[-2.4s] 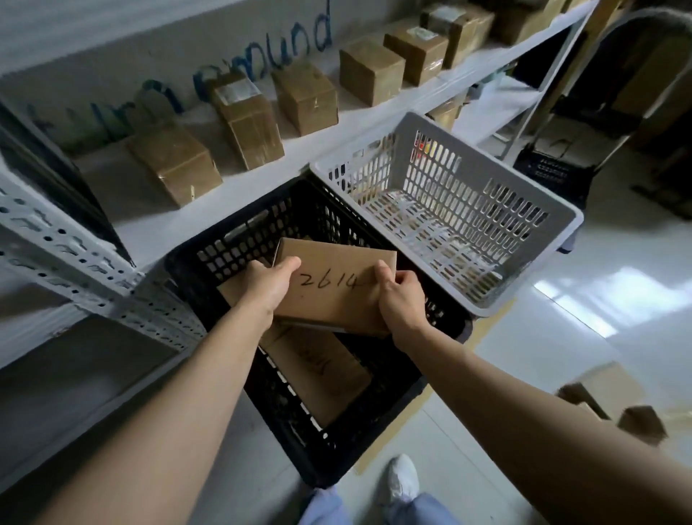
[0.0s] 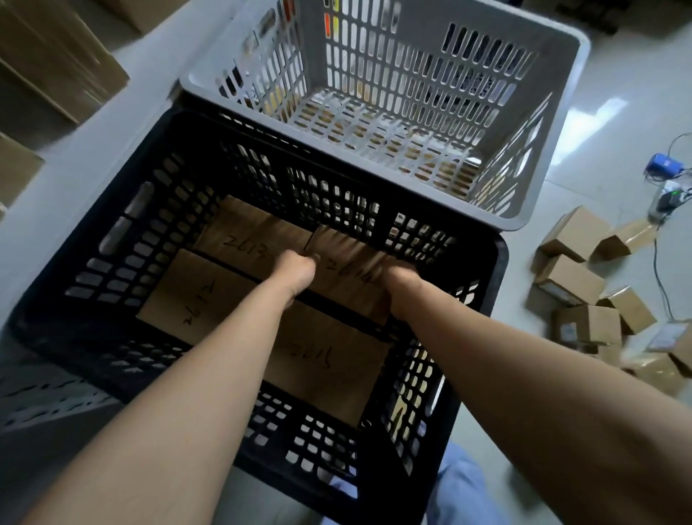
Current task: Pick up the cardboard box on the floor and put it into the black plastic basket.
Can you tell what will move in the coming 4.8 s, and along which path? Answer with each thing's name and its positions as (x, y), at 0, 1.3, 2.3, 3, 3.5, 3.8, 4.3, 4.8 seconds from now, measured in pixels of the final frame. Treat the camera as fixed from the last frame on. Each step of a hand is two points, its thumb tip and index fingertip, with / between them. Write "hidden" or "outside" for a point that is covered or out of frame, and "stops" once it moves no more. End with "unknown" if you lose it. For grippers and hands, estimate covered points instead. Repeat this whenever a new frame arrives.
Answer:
cardboard box marked 2614: (348, 271) hidden hidden hidden hidden hidden hidden (381, 291)
cardboard box marked 2618: hidden (565, 453) (565, 453) (565, 453) (565, 453) (564, 452) (640, 433) outside
right hand: (374, 266)/(368, 261) outside outside outside (604, 436)/(597, 443) (584, 435)/(582, 436) (684, 412)/(663, 410) outside

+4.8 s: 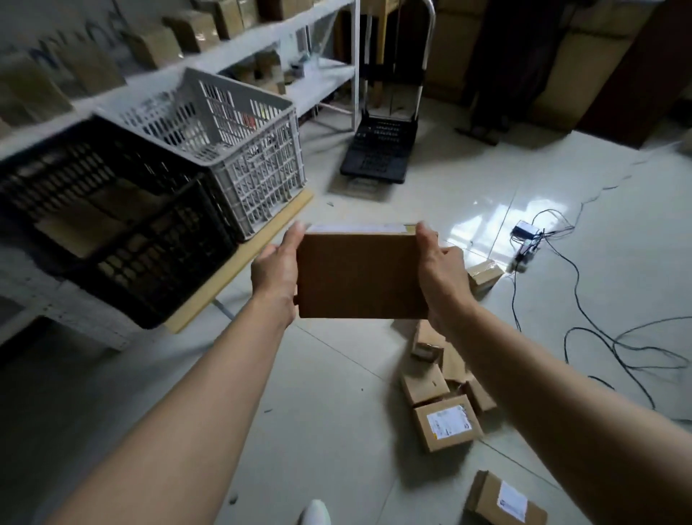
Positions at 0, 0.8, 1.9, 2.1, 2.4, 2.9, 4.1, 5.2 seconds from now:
cardboard box marked 2618: (359, 273) (203, 138) (180, 44) (143, 31) (42, 30) (4, 103) (43, 189) (44, 190)
left hand: (302, 218)/(307, 244) (112, 159)/(143, 141) (129, 58)/(129, 52) (94, 47)/(93, 43) outside outside (26, 192)/(2, 195) outside
right hand: (423, 219)/(422, 248) (308, 74)/(297, 112) (239, 35)/(236, 31) (199, 19)/(199, 18) (98, 18)/(94, 18) (33, 79)/(46, 89) (72, 186)/(90, 199) (20, 96)/(20, 106)

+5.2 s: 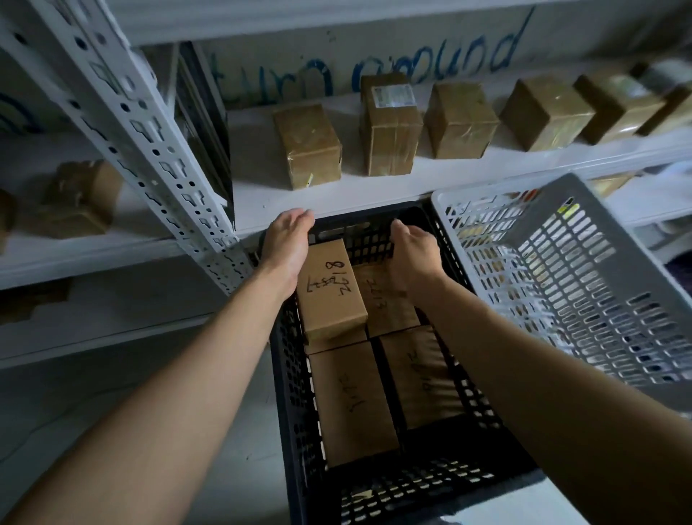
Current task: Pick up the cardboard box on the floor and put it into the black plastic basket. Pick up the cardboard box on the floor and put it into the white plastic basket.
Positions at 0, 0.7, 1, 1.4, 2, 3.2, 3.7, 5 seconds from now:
left hand: (310, 210)/(306, 207) (555, 271)/(536, 245) unknown
right hand: (399, 225)/(393, 247) outside/(596, 308) outside unknown

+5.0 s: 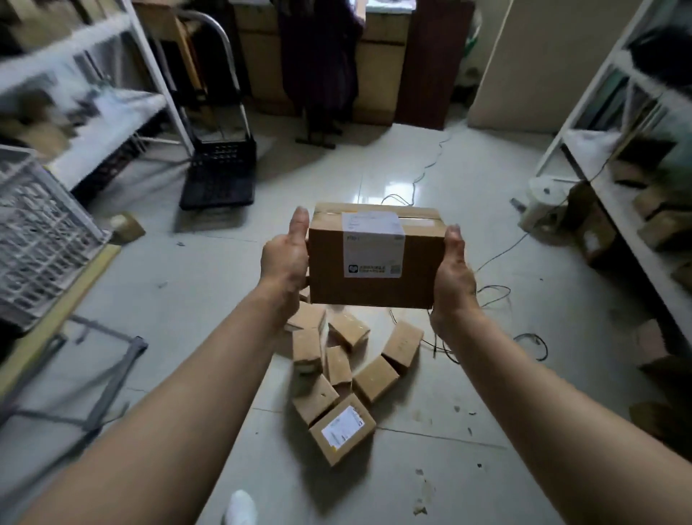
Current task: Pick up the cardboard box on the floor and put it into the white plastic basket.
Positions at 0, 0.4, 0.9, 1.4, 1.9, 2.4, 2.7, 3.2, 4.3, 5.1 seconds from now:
cardboard box marked 2617: (375, 257) (144, 189) outside outside outside outside outside outside outside outside
left hand: (299, 206)/(318, 240) (21, 168)/(25, 176) outside outside outside outside outside outside outside outside
right hand: (453, 223)/(421, 236) (224, 124)/(204, 164) outside outside outside outside outside outside outside outside

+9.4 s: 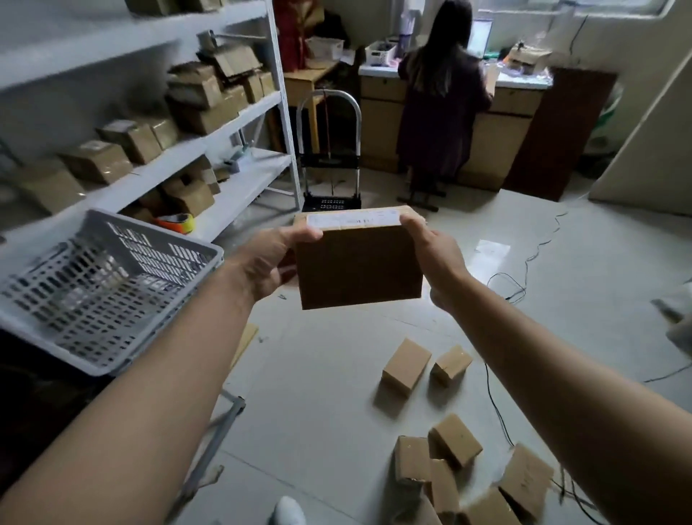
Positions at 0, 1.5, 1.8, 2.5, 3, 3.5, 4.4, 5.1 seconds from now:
cardboard box with white shipping label: (358, 258) (54, 230) (51, 239) (74, 276) (81, 291) (74, 302) (53, 298) (10, 250)
left hand: (321, 239)/(320, 233) outside outside (33, 286)/(33, 288) (39, 294)/(47, 300) (32, 298)/(30, 297) (13, 292)/(27, 289) outside
right hand: (402, 216)/(397, 238) (73, 171)/(98, 202) (57, 190)/(70, 211) (83, 249)/(92, 251) (74, 266)/(82, 275) (93, 291)/(94, 290) (53, 282)/(63, 290) (1, 129)/(6, 143)

